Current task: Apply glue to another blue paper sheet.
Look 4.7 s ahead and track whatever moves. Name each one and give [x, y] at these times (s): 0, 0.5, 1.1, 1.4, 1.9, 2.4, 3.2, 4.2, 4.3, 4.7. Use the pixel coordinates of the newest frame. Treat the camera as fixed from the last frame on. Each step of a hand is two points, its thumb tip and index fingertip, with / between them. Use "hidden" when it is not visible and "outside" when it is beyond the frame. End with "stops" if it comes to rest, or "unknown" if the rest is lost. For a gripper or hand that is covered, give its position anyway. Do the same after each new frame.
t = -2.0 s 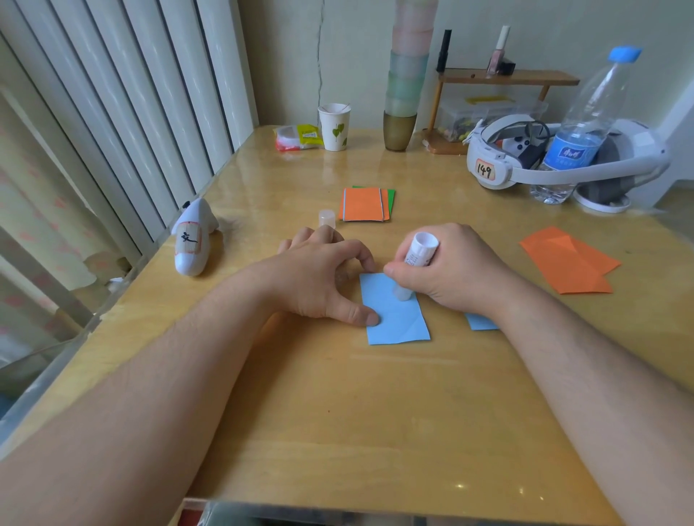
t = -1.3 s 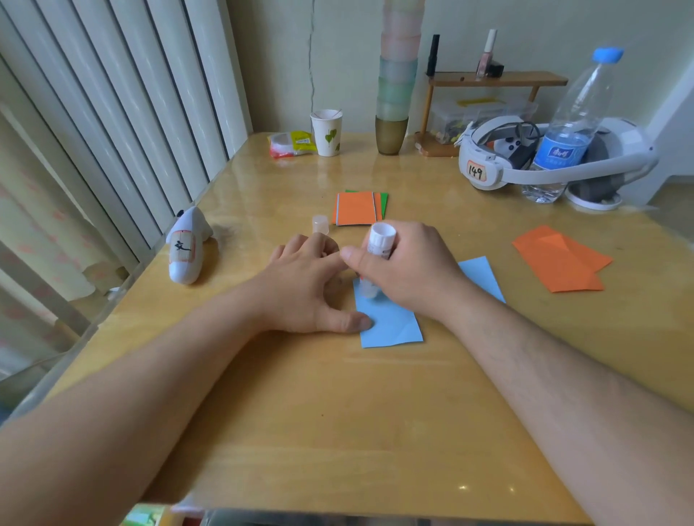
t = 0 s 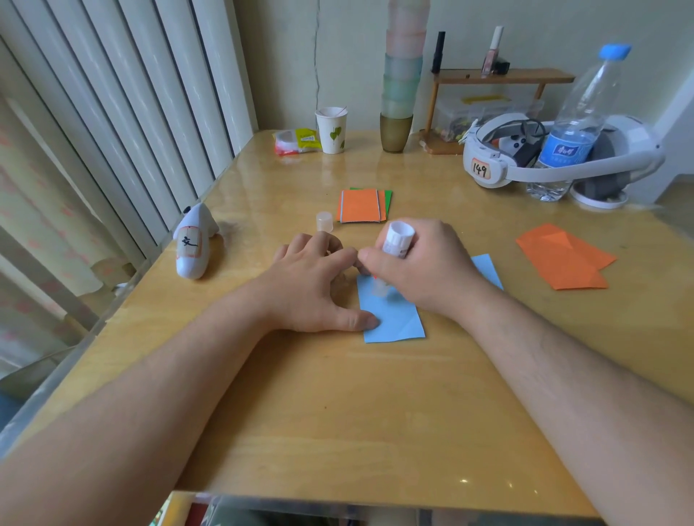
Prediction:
white glue stick: [391, 256] [387, 269] [410, 254] [375, 271] [396, 272] [415, 272] [377, 277] [424, 259] [395, 271] [374, 280]
right hand: [363, 252]/[384, 263] [362, 271]/[382, 276] [384, 249]/[411, 257] [349, 270]/[368, 276] [369, 274]/[386, 280] [391, 272]/[409, 279] [347, 276]/[368, 283] [397, 249]/[416, 264] [361, 264]/[384, 277] [341, 281]/[367, 287]

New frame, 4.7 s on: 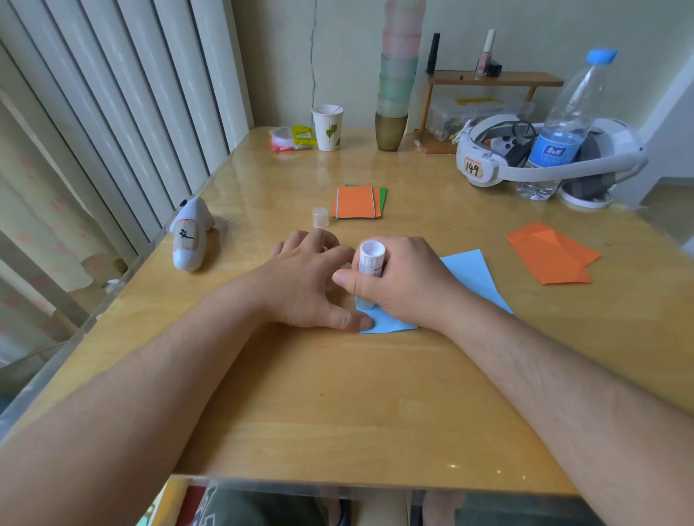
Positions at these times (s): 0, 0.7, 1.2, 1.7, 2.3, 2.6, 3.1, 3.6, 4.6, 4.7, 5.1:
white glue stick: [369, 272] [414, 270] [372, 276] [397, 277] [430, 259] [383, 273] [385, 280] [418, 279] [381, 283] [395, 283] [417, 280]
right hand: [337, 274]/[362, 279] [392, 266]/[415, 274] [344, 274]/[366, 281] [371, 278]/[389, 286] [409, 253]/[429, 266] [354, 270]/[376, 281] [361, 280]/[382, 286] [395, 281]/[414, 287] [356, 286]/[379, 290] [371, 285]/[392, 291] [395, 281]/[417, 288]

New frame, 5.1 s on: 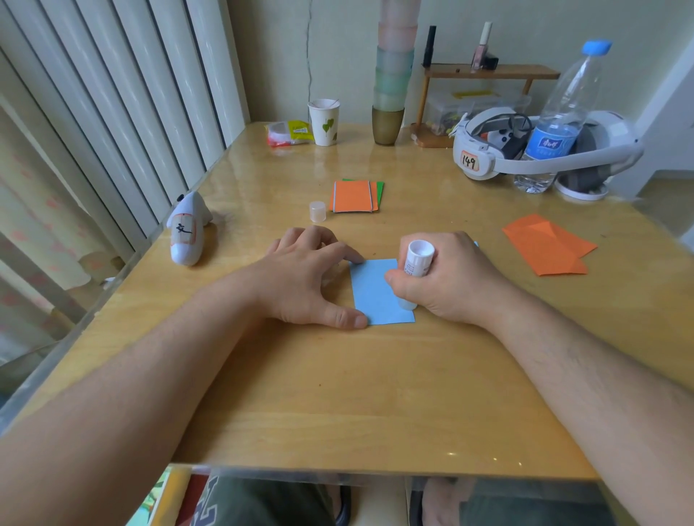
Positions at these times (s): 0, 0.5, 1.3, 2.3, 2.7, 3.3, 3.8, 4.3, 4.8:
white glue stick: [414, 272] [389, 266] [401, 279] [382, 276] [379, 282] [420, 278] [378, 284] [402, 285] [433, 273]
left hand: [366, 320]/[364, 258] [364, 322]/[363, 261] [365, 321]/[364, 259] [356, 292]/[365, 258] [358, 298]/[361, 258] [357, 300]/[363, 247] [358, 296]/[357, 228] [359, 302]/[361, 232] [359, 303]/[361, 232]
right hand: [392, 273]/[414, 279] [359, 263]/[385, 273] [377, 280]/[397, 286] [353, 273]/[377, 281] [353, 288]/[378, 290] [392, 280]/[415, 285] [351, 286]/[373, 289] [374, 292]/[396, 295] [405, 274]/[425, 281]

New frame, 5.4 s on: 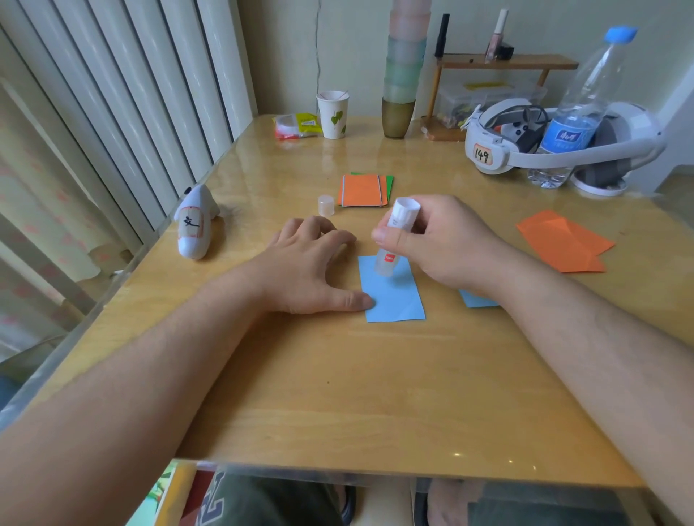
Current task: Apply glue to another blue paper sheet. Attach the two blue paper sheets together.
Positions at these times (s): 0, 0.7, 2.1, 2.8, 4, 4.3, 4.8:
white glue stick: [397, 234] [365, 237] [381, 279] [388, 271] [357, 190] [326, 190] [330, 210]
left hand: [371, 298]/[355, 240] [370, 298]/[357, 242] [362, 282]/[358, 241] [358, 279]/[358, 240] [337, 182]/[355, 196] [339, 192]/[351, 197] [342, 227]/[328, 230]
right hand: [375, 232]/[385, 242] [344, 237]/[364, 241] [359, 278]/[390, 286] [366, 265]/[379, 277] [353, 196]/[361, 188] [320, 214]/[337, 206] [367, 232]/[367, 221]

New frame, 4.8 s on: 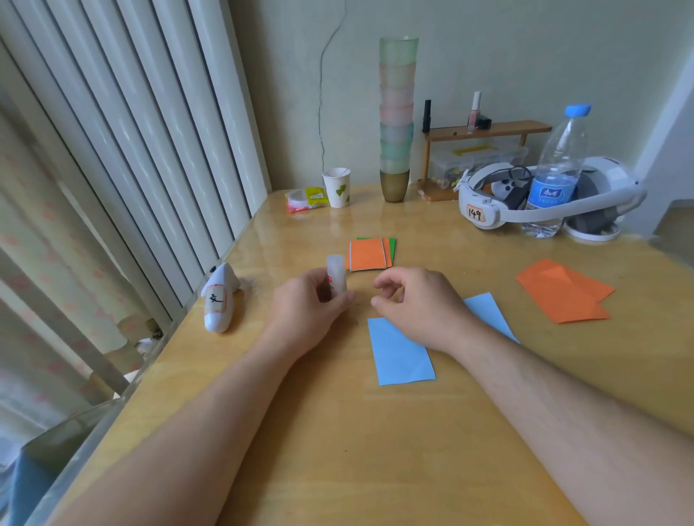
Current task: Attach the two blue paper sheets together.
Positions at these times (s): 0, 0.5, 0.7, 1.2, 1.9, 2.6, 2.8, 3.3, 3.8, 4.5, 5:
blue paper sheet: [489, 314] [487, 328] [476, 321] [404, 313] [403, 330] [401, 332] [401, 337] [400, 341] stops
left hand: [350, 293]/[338, 296] [347, 279]/[321, 237] [347, 277]/[341, 256] [380, 322]/[381, 316] [385, 347]/[392, 320] [388, 351]/[391, 322] [389, 359]/[386, 327] [391, 365]/[389, 330] [387, 367]/[391, 331] [394, 377]/[394, 333] [393, 377]/[392, 336]
right hand: [374, 296]/[373, 285] [451, 315]/[467, 301] [450, 304]/[465, 302] [394, 287]/[413, 267] [414, 353]/[404, 319] [415, 356]/[402, 318] [413, 361]/[400, 321] [411, 369]/[398, 329] [410, 373]/[394, 329] [410, 373]/[393, 333] [416, 376]/[406, 324]

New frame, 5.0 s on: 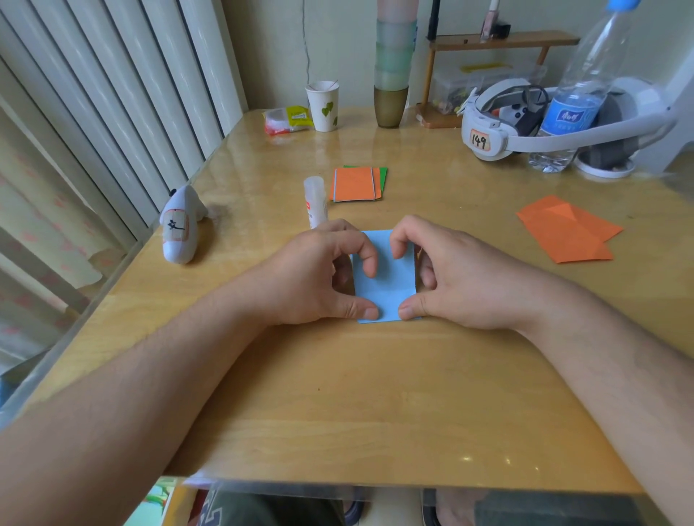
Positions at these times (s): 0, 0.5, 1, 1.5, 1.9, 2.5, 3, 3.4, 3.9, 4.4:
left hand: [375, 316]/[376, 272] [375, 315]/[384, 204] [373, 314]/[367, 270] [380, 301]/[371, 269] [369, 303]/[345, 275] [365, 293]/[343, 274] [369, 286]/[370, 264] [357, 284]/[350, 272] [371, 276]/[370, 259] [373, 270]/[367, 256]
right hand: [400, 315]/[393, 258] [395, 321]/[385, 258] [388, 315]/[394, 280] [377, 313]/[392, 281] [392, 301]/[392, 277] [391, 292]/[396, 277] [375, 288]/[382, 273] [393, 284]/[399, 271] [380, 278]/[386, 266] [374, 271]/[382, 261]

